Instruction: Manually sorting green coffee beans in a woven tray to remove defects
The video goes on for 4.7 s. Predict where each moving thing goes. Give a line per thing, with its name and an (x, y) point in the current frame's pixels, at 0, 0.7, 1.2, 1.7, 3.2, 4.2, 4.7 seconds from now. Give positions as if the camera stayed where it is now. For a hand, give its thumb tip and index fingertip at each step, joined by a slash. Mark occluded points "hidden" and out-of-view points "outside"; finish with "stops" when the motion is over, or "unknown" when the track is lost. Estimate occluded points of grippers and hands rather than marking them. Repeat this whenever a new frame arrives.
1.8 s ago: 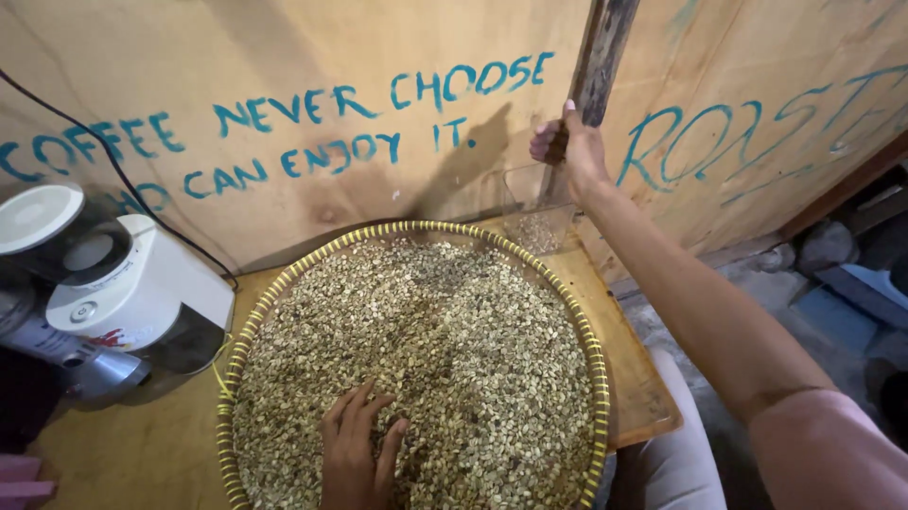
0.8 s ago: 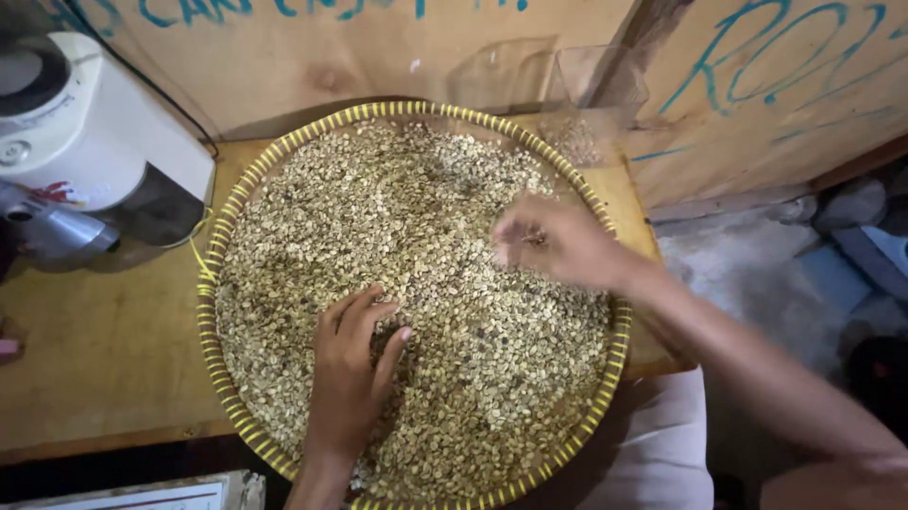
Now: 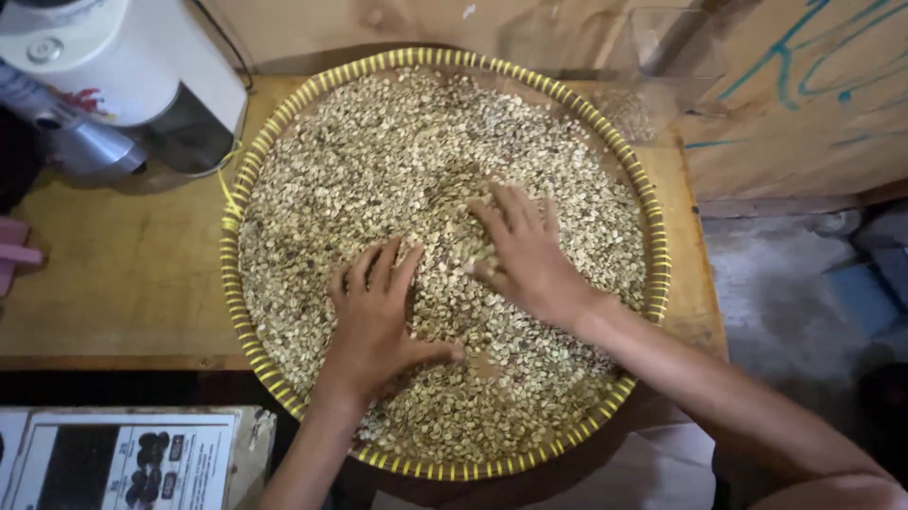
left hand: (469, 362)/(423, 247) (428, 297)/(426, 285) (458, 339)/(452, 333) (454, 343)/(453, 336) (419, 292)/(417, 291) (425, 289)/(429, 279) (433, 292)/(433, 291)
right hand: (472, 278)/(465, 199) (500, 301)/(494, 295) (509, 331)/(489, 318) (505, 341)/(491, 328) (510, 290)/(500, 283) (460, 334)/(450, 323) (499, 307)/(489, 297)

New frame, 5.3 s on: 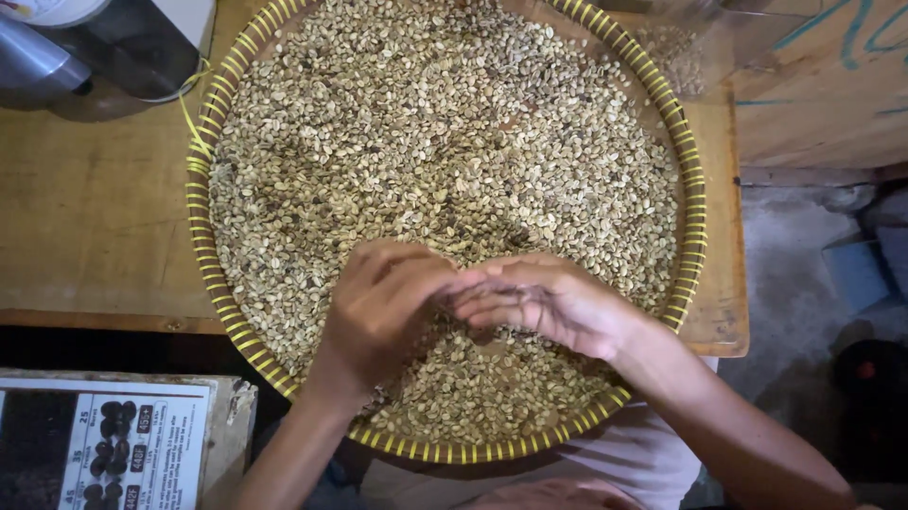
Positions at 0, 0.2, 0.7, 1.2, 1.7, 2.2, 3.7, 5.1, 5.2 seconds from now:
left hand: (454, 287)/(454, 274) (436, 270)/(438, 260) (436, 282)/(443, 270) (426, 267)/(435, 265) (431, 270)/(436, 265) (455, 301)/(457, 295) (455, 300)/(458, 294) (397, 255)/(405, 252) (391, 252)/(399, 250)
right hand: (491, 271)/(457, 283) (532, 222)/(497, 231) (532, 242)/(494, 236) (492, 320)/(480, 306) (504, 303)/(493, 293) (506, 288)/(502, 297) (491, 301)/(482, 293) (480, 305)/(464, 290) (478, 317)/(462, 301)

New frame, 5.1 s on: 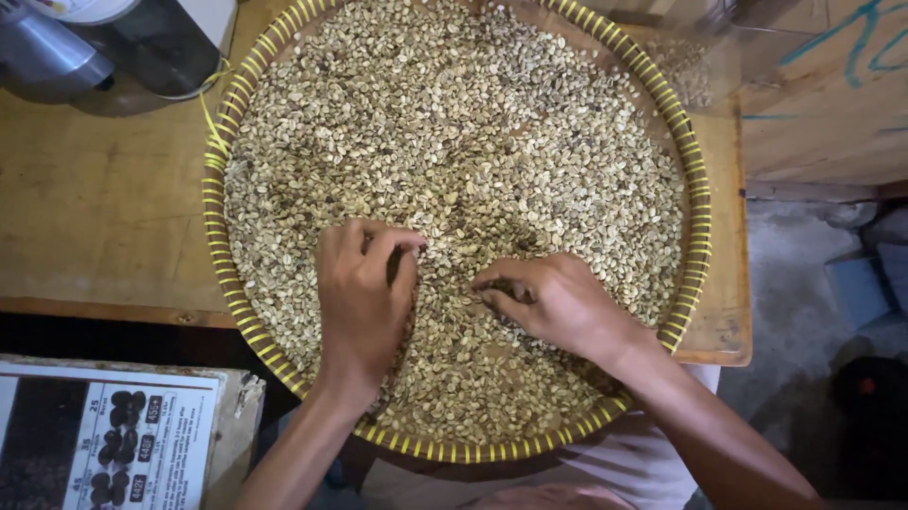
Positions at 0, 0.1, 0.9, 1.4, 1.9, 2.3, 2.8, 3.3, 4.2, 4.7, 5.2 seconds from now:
small handful of defective coffee beans: hidden hidden hidden hidden hidden hidden hidden (527, 285) (519, 302) hidden hidden
left hand: (409, 252)/(417, 250) (403, 250)/(411, 247) (413, 253)/(419, 248) (440, 265)/(440, 257) (440, 274)/(442, 268) (425, 266)/(428, 261) (463, 326)/(446, 316) (464, 298)/(462, 288) (461, 298)/(458, 286) (405, 245)/(401, 229) (368, 236)/(364, 226)
right hand: (489, 304)/(473, 288) (487, 316)/(471, 300) (485, 310)/(478, 305) (495, 281)/(492, 289) (483, 300)/(471, 293) (475, 305)/(474, 305) (525, 262)/(513, 272) (521, 244)/(473, 265) (517, 246)/(465, 275) (505, 282)/(504, 283) (397, 395)/(398, 342)

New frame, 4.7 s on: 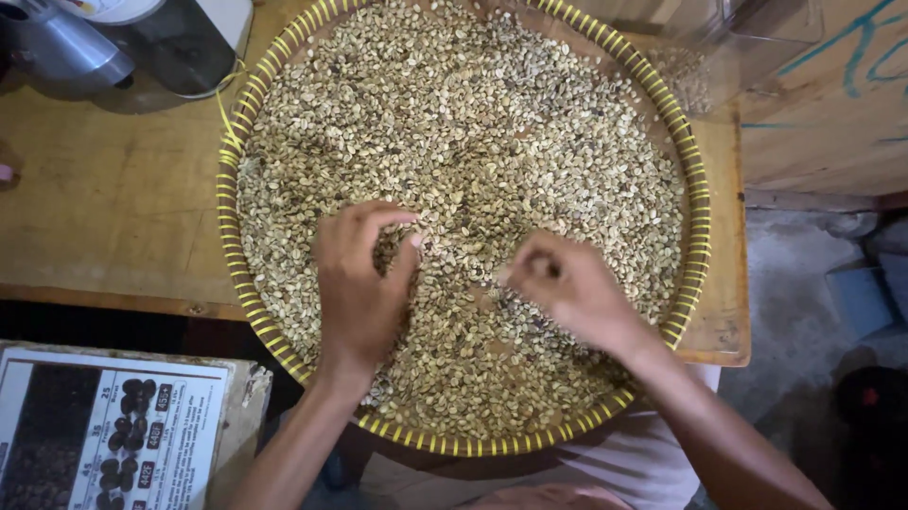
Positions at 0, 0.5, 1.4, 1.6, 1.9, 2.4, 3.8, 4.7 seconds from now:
left hand: (413, 237)/(410, 221) (377, 228)/(374, 218) (383, 231)/(378, 222) (385, 232)/(377, 222) (384, 229)/(376, 219) (386, 232)/(381, 222) (393, 231)/(384, 222) (437, 246)/(431, 221)
right hand: (509, 276)/(508, 277) (403, 382)/(404, 332) (430, 390)/(428, 352) (463, 311)/(462, 303) (457, 320)/(450, 315) (469, 321)/(460, 319) (448, 365)/(447, 345) (532, 317)/(522, 312)

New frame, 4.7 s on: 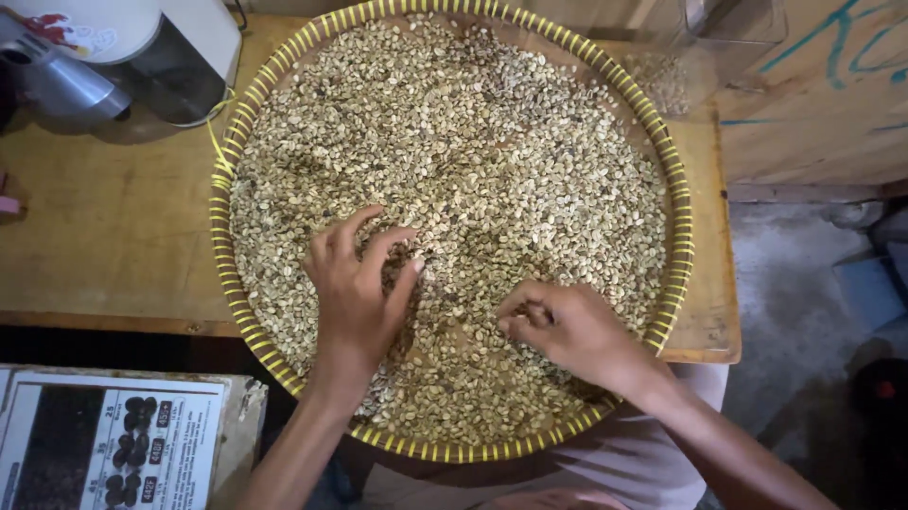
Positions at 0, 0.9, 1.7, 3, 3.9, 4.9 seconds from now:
left hand: (417, 257)/(410, 233) (376, 249)/(403, 242) (360, 240)/(375, 250) (414, 258)/(408, 252) (445, 304)/(421, 260) (398, 258)/(397, 252)
right hand: (511, 322)/(502, 317) (491, 282)/(483, 272) (429, 364)/(406, 339) (505, 281)/(494, 289) (485, 280)/(474, 257) (505, 317)/(486, 308)

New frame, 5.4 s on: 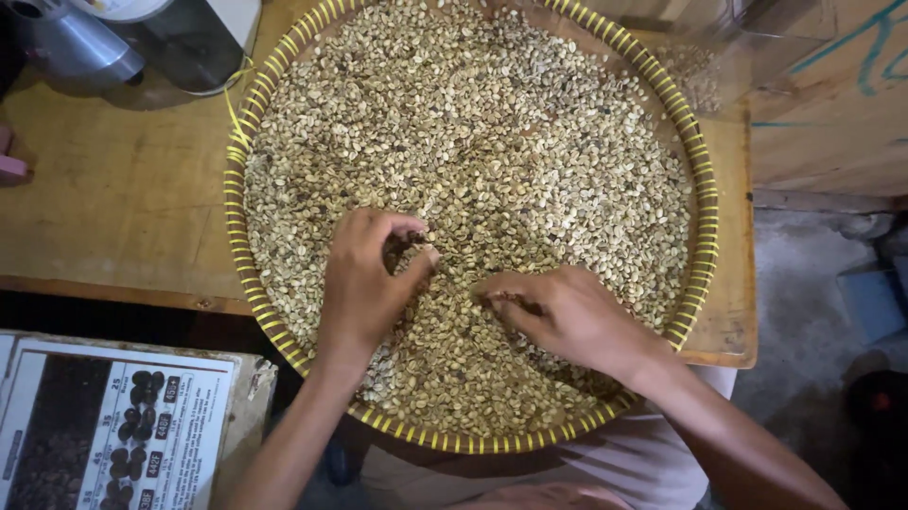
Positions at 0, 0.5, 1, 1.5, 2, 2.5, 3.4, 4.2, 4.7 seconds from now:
left hand: (441, 254)/(424, 234) (421, 260)/(420, 241) (418, 261)/(415, 245) (418, 260)/(420, 248) (459, 287)/(443, 255) (458, 277)/(447, 256) (469, 284)/(455, 259) (464, 302)/(460, 261) (459, 304)/(455, 265)
right hand: (513, 313)/(483, 300) (489, 330)/(468, 327) (493, 308)/(467, 298) (491, 330)/(459, 319) (525, 312)/(491, 296) (529, 309)/(497, 296) (530, 339)/(509, 340) (504, 317)/(489, 309) (494, 317)/(486, 310)

